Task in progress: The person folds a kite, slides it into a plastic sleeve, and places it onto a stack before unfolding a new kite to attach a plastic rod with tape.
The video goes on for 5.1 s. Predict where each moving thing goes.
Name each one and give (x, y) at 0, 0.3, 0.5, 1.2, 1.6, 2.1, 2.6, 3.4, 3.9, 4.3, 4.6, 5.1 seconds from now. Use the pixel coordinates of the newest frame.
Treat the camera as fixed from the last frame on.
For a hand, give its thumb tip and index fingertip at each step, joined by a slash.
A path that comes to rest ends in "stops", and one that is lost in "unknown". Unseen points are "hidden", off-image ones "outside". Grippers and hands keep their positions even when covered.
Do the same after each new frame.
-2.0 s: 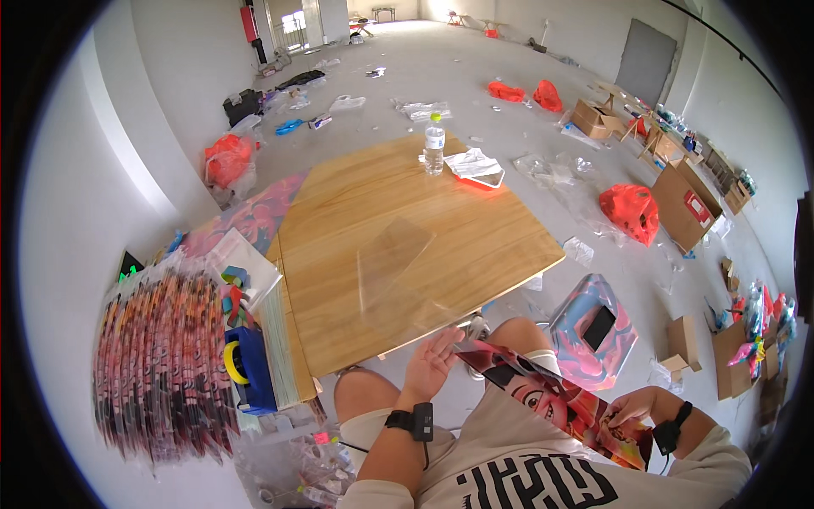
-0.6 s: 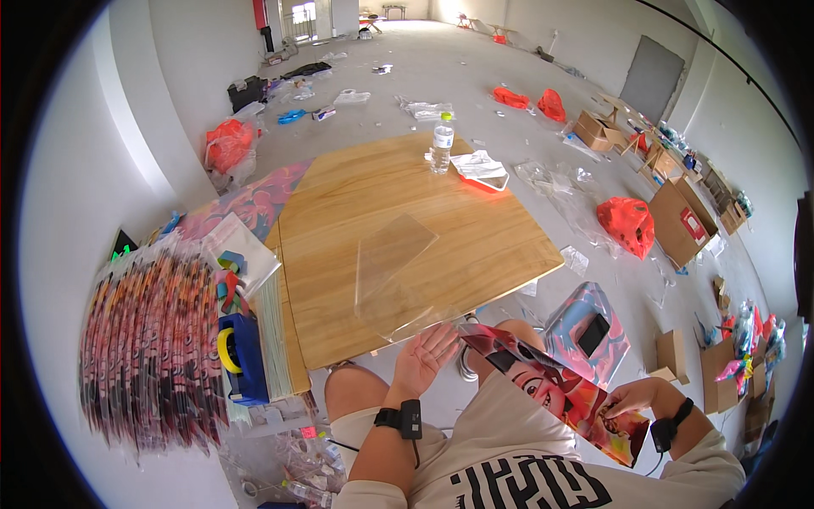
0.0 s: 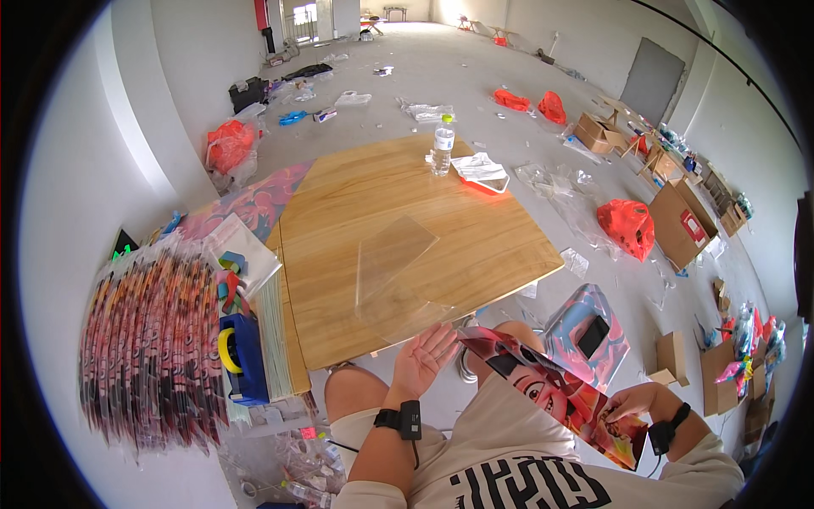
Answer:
folded red cartoon-print kite: (557, 393) (555, 395) (552, 398) (543, 393) (538, 395) (534, 398) (530, 395) (476, 347) (458, 344) (468, 346) (467, 329) (439, 314)
clear plastic sleeve: (393, 289) (393, 290) (395, 291) (403, 292) (402, 293) (402, 297) (411, 302) (406, 281) (396, 281) (404, 284) (423, 273) (399, 267)
right hand: (605, 423)/(599, 426) (603, 424)/(596, 427) (601, 425)/(594, 429) (593, 427)/(587, 429) (588, 428)/(583, 430) (586, 426)/(583, 428) (581, 425)/(578, 429) (515, 382)/(510, 383) (491, 381)/(487, 382) (505, 387)/(502, 386) (496, 374)/(492, 375) (492, 372)/(480, 369)

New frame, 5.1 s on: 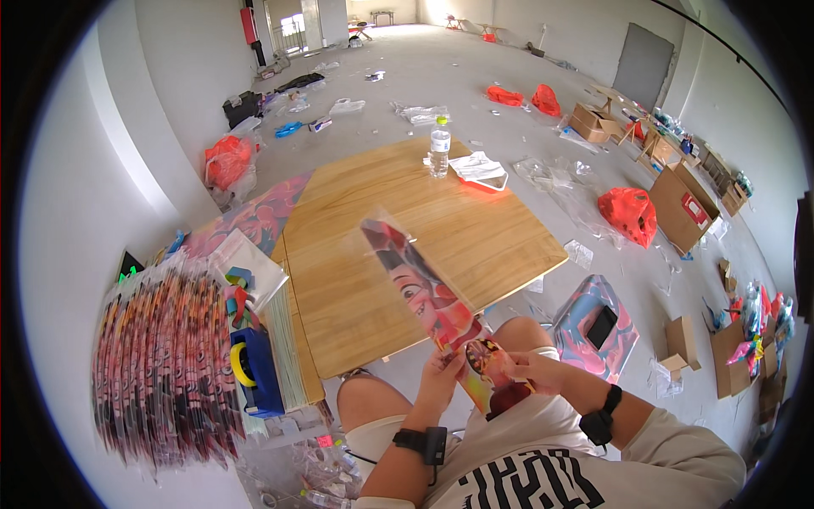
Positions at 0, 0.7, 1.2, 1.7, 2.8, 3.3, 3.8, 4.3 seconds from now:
folded red cartoon-print kite: (445, 316) (434, 326) (433, 326) (436, 327) (437, 324) (432, 322) (437, 306) (439, 293)
clear plastic sleeve: (402, 272) (382, 295) (381, 295) (383, 297) (391, 296) (384, 293) (396, 263) (400, 246)
left hand: (464, 356)/(464, 347) (453, 351)/(455, 346) (451, 353)/(454, 344) (453, 354)/(457, 352) (454, 357)/(463, 342) (460, 360)/(457, 340) (455, 366)/(451, 339) (451, 371)/(447, 350)
right hand: (501, 370)/(489, 367) (496, 372)/(494, 358) (495, 383)/(493, 369) (502, 361)/(498, 354) (496, 358)/(493, 350) (499, 361)/(494, 352) (495, 358)/(486, 332) (487, 366)/(478, 366)

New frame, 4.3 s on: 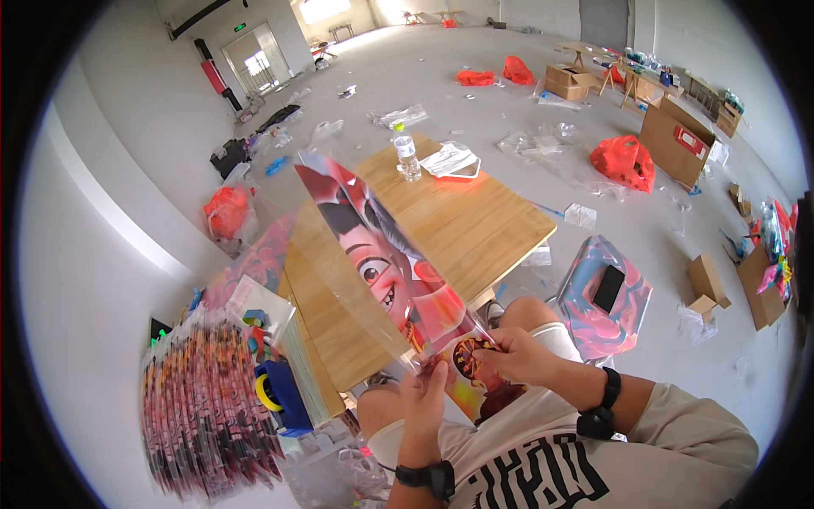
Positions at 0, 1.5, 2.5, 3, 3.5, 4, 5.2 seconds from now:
folded red cartoon-print kite: (417, 295) (408, 290) (402, 310) (419, 323) (429, 331) (425, 329) (429, 336)
clear plastic sleeve: (371, 261) (369, 249) (362, 277) (378, 309) (383, 316) (380, 314) (389, 328)
left hand: (443, 365)/(437, 346) (417, 376)/(413, 361) (437, 357)/(433, 347) (444, 340)/(444, 333) (454, 349)/(455, 344) (439, 353)/(446, 347) (458, 350)/(457, 347)
right hand: (476, 355)/(469, 357) (482, 358)/(477, 357) (481, 372)/(469, 360) (489, 375)/(479, 365) (506, 348)/(499, 348) (491, 346)/(487, 347) (517, 342)/(510, 336)

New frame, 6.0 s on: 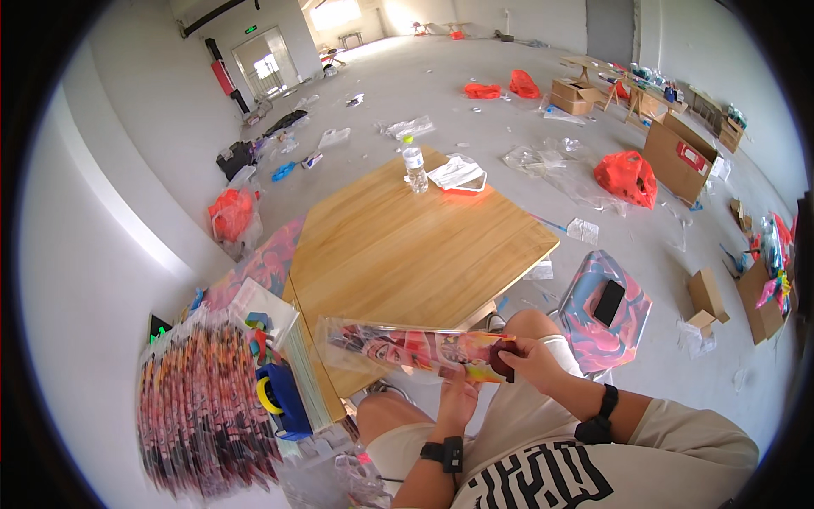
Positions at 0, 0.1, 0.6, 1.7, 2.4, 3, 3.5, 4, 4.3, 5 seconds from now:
folded red cartoon-print kite: (426, 351) (426, 350) (435, 337) (433, 344) (434, 336) (461, 305) (434, 332) (450, 313) (462, 300) (450, 299)
clear plastic sleeve: (402, 349) (402, 347) (409, 334) (414, 341) (420, 333) (454, 302) (426, 330) (447, 312) (458, 299) (446, 298)
left hand: (463, 367)/(468, 357) (461, 366)/(467, 356) (472, 367)/(479, 360) (454, 373)/(465, 363) (464, 367)/(485, 361) (494, 376)/(499, 382) (463, 365)/(469, 361) (490, 380)/(497, 379) (481, 380)/(491, 386) (490, 389)/(495, 398)
right hand: (502, 354)/(496, 349) (501, 356)/(496, 352) (507, 344)/(502, 341) (497, 356)/(495, 351) (498, 355)/(491, 350) (502, 341)/(495, 336) (493, 363)/(487, 359) (492, 365)/(486, 358) (490, 347)/(482, 342) (483, 332)/(477, 324)

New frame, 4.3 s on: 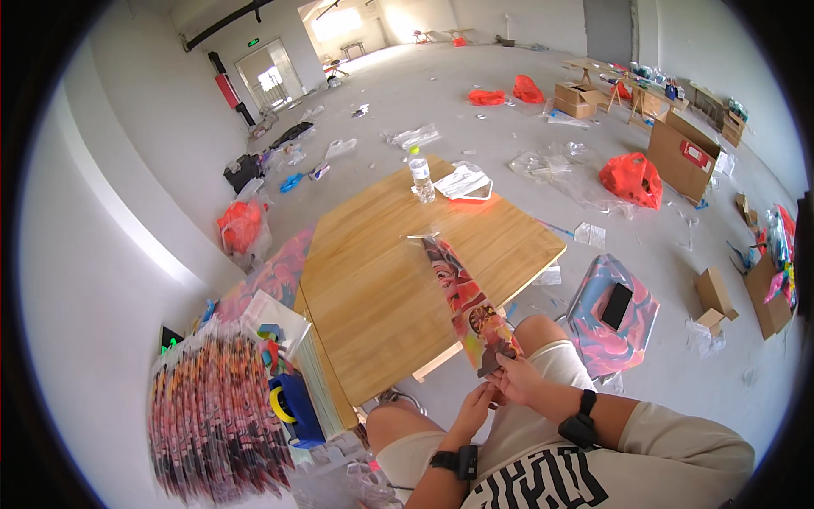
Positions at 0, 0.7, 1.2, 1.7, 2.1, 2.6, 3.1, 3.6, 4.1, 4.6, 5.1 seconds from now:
folded red cartoon-print kite: (471, 308) (458, 308) (440, 329) (414, 365) (343, 378) (400, 376) (393, 384) (203, 436) (179, 427) stops
clear plastic sleeve: (467, 307) (454, 306) (435, 329) (407, 365) (336, 380) (395, 381) (389, 390) (204, 440) (179, 427) stops
left hand: (491, 386)/(501, 392) (500, 395)/(505, 403) (450, 376)/(471, 368) (439, 376)/(444, 372) (375, 385)/(381, 386) (442, 372)/(453, 373) (377, 405)/(409, 406) (212, 467)/(210, 455) (184, 450)/(186, 435) (172, 446)/(175, 433) (180, 444)/(184, 431)
right hand: (499, 354)/(491, 349) (492, 339)/(486, 331) (498, 351)/(489, 344) (507, 364)/(494, 364) (517, 376)/(499, 368) (493, 357)/(473, 358) (490, 339)/(480, 342) (493, 356)/(485, 355) (509, 357)/(501, 357) (502, 364)/(498, 364) (501, 360)/(494, 362)

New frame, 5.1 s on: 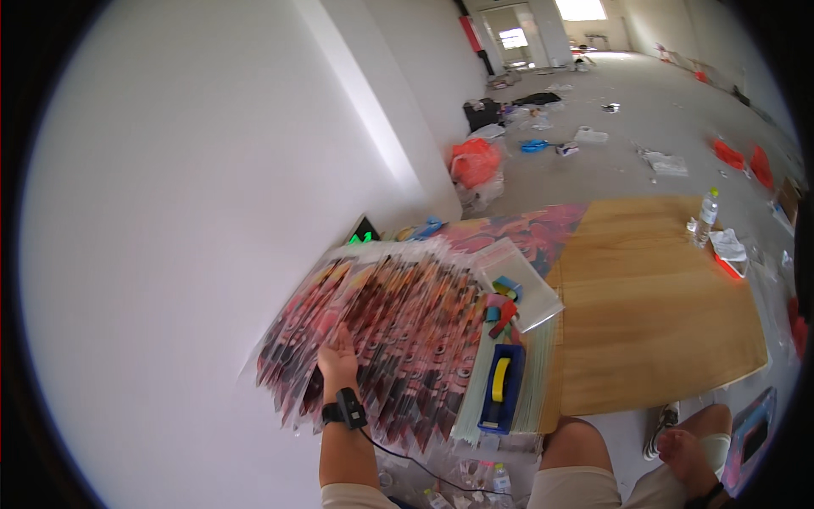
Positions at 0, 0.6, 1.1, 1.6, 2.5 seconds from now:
left hand: (320, 343)/(334, 332) (311, 346)/(321, 337) (310, 329)/(316, 317) (322, 323)/(343, 318) (322, 327)/(336, 318)

